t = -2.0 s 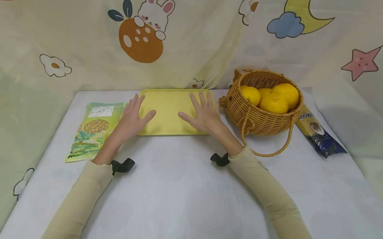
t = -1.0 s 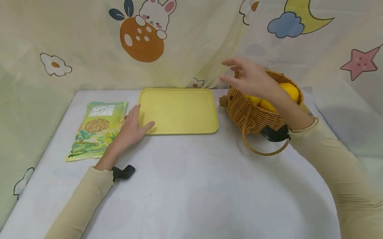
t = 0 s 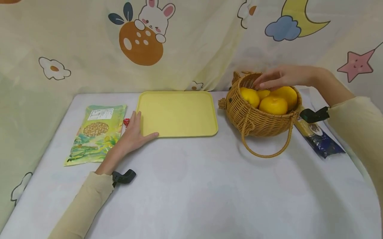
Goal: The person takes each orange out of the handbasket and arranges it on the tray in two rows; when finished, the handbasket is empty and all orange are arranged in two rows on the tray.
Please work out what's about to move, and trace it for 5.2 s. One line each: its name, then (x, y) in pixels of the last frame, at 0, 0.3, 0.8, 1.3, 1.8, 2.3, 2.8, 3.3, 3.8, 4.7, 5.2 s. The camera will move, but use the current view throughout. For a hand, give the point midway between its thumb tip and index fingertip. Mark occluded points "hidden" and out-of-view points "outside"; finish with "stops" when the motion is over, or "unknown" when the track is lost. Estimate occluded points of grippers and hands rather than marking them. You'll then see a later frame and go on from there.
orange: (274, 106) (274, 106) (274, 105) (273, 105) (273, 105) (274, 102) (274, 88) (253, 78) (212, 76) (162, 83) (150, 91)
right hand: (261, 85) (263, 94) (266, 99) (265, 102) (266, 103) (269, 99) (271, 83) (253, 72) (209, 71) (158, 82) (145, 89)

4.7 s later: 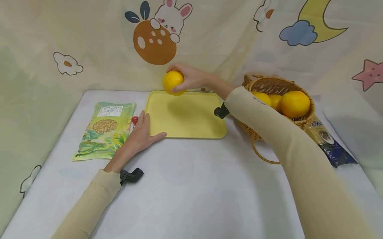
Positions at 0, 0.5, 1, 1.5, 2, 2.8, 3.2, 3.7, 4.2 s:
orange: (174, 83) (161, 90) (156, 91) (155, 93) stops
right hand: (170, 82) (156, 88) (152, 89) (151, 90) (151, 89) (192, 115) (228, 118) (239, 112) (263, 77)

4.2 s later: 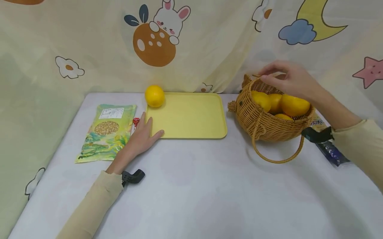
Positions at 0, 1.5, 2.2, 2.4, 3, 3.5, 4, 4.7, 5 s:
orange: (261, 102) (262, 102) (261, 102) (263, 100) (273, 59) (268, 49) (230, 53) (181, 79) (176, 88)
right hand: (263, 77) (258, 97) (257, 98) (260, 97) (276, 48) (275, 38) (233, 46) (178, 76) (175, 85)

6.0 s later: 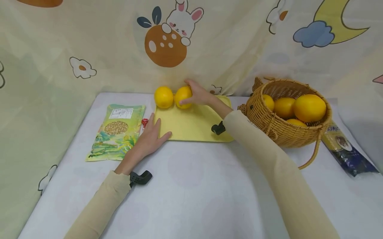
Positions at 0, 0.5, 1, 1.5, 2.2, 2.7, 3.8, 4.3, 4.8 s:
right hand: (184, 91) (183, 94) (182, 92) (183, 92) (183, 91) (183, 91) (212, 112) (250, 109) (277, 75)

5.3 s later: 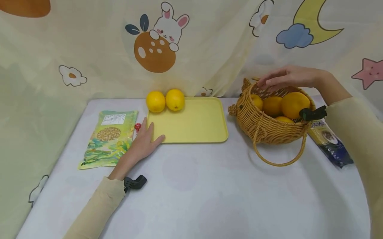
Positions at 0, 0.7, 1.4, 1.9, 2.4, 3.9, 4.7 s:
orange: (256, 102) (256, 102) (257, 104) (257, 105) (258, 102) (250, 67) (187, 77)
right hand: (264, 86) (254, 97) (253, 99) (254, 101) (254, 99) (249, 62) (184, 73)

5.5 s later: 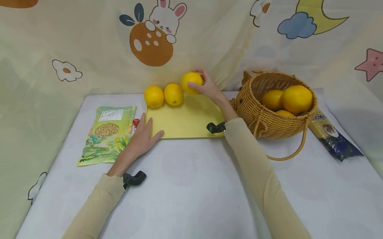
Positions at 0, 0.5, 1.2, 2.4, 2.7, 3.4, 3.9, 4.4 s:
orange: (193, 84) (192, 91) (192, 93) stops
right hand: (191, 77) (189, 87) (190, 90) (236, 102) (269, 73) (279, 86) (278, 90) (279, 96)

